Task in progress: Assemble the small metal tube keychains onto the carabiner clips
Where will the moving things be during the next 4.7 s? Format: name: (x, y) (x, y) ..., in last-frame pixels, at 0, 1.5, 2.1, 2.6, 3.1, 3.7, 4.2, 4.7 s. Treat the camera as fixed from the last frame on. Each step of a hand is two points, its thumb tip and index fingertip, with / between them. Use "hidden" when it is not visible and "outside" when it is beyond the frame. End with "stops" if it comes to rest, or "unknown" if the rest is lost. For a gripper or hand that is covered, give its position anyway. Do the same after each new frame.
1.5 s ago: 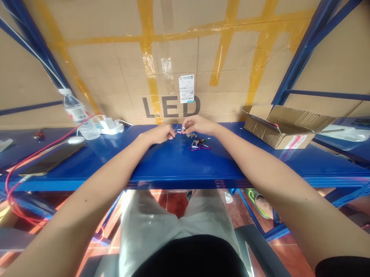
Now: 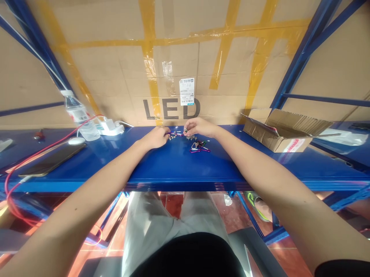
left hand: (169, 134)/(172, 135) (172, 133)/(172, 139) (185, 138)/(190, 137) (182, 137)/(185, 140) (177, 126)/(179, 125) (180, 126)/(179, 129) stops
right hand: (185, 136)/(185, 130) (185, 136)/(184, 130) (187, 125)/(189, 120) (189, 125)/(189, 121) (185, 132)/(182, 129) (184, 129)/(179, 128) (184, 129)/(185, 126) (184, 130)/(185, 126)

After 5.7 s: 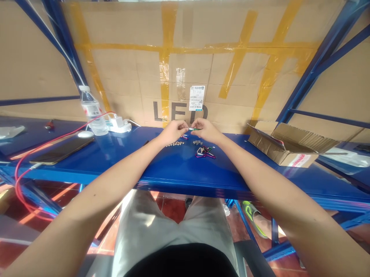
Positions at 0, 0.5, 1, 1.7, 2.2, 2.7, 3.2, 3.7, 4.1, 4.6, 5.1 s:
left hand: (188, 129)/(187, 131) (188, 130)/(188, 132) (188, 131)/(188, 133) (188, 130)/(188, 132) (190, 130)/(189, 132) (190, 131)/(189, 133) (190, 132)/(191, 135) (194, 133)/(194, 138) (193, 130)/(192, 133) (190, 133)/(189, 136) (191, 134)/(189, 139)
right hand: (190, 134)/(192, 128) (189, 134)/(192, 130) (188, 131)/(194, 136) (189, 132)/(193, 132) (191, 134)/(193, 129) (193, 132)/(193, 135) (191, 132)/(196, 136) (193, 133)/(196, 135) (190, 130)/(196, 135) (193, 132)/(197, 136) (192, 135)/(195, 138)

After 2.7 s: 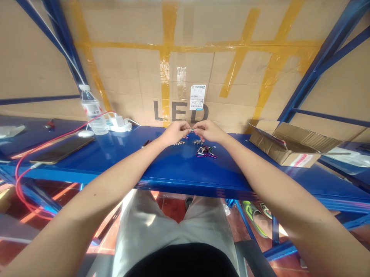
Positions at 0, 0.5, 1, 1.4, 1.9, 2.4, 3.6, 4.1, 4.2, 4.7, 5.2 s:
right hand: (193, 131)/(194, 134) (192, 131)/(197, 135) (194, 132)/(196, 135) (191, 130)/(197, 134) (194, 132)/(197, 136) (193, 135)/(195, 137) (191, 128)/(196, 133) (191, 128)/(197, 132) (191, 127)/(198, 132) (193, 129)/(196, 134) (191, 133)/(194, 127)

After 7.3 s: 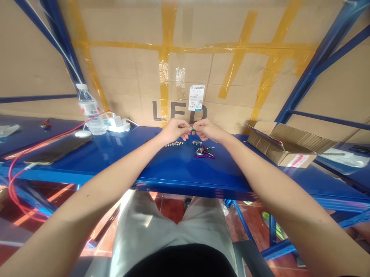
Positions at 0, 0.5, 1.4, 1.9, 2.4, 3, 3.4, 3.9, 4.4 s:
green metal tube keychain light: (195, 130) (198, 134) (197, 131) (199, 131) (191, 131) (184, 133) (185, 133) (185, 130) (187, 131)
green carabiner clip: hidden hidden hidden hidden hidden hidden (206, 144) (201, 131) (196, 133)
left hand: (194, 130)/(192, 133) (189, 135)/(190, 139) (196, 130)/(192, 135) (194, 129)/(193, 136) (197, 134)/(192, 131) (186, 136)/(190, 134) (187, 136)/(189, 136) (187, 132)/(190, 133) (190, 132)/(190, 133)
right hand: (191, 129)/(196, 134) (194, 133)/(197, 133) (192, 129)/(197, 133) (193, 128)/(198, 132) (193, 134)/(193, 132) (209, 153)/(207, 148) (210, 149)/(210, 148) (202, 131)/(203, 129) (199, 132)/(199, 131)

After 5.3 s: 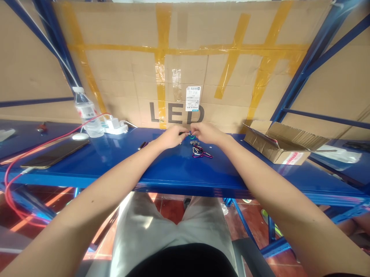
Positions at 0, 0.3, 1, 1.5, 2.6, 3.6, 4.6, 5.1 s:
green metal tube keychain light: (185, 133) (186, 134) (184, 131) (183, 129) (179, 133) stops
left hand: (187, 134)/(190, 138) (186, 136)/(187, 142) (186, 134)/(187, 130) (186, 133)/(188, 131) (165, 112)/(184, 122) (166, 109)/(185, 119) stops
right hand: (196, 134)/(195, 135) (197, 136)/(193, 136) (191, 134)/(189, 132) (185, 135)/(186, 137) (183, 135)/(174, 132) (182, 136)/(171, 133) (181, 136)/(172, 136) (182, 135)/(173, 136)

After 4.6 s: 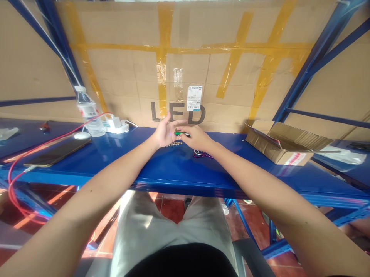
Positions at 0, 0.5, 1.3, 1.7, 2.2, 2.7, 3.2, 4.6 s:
left hand: (168, 109)/(188, 120) (169, 110)/(188, 121) (169, 110)/(189, 122) (169, 111)/(190, 122) (168, 111)/(190, 122) (185, 119)/(189, 126) (180, 130)/(180, 129) (172, 139)/(170, 136)
right hand: (182, 135)/(173, 135) (182, 135)/(174, 136) (183, 136)/(176, 139) (181, 134)/(178, 133) (181, 134)/(178, 132) (183, 133)/(183, 130) (192, 132)/(189, 134) (189, 138)/(189, 143)

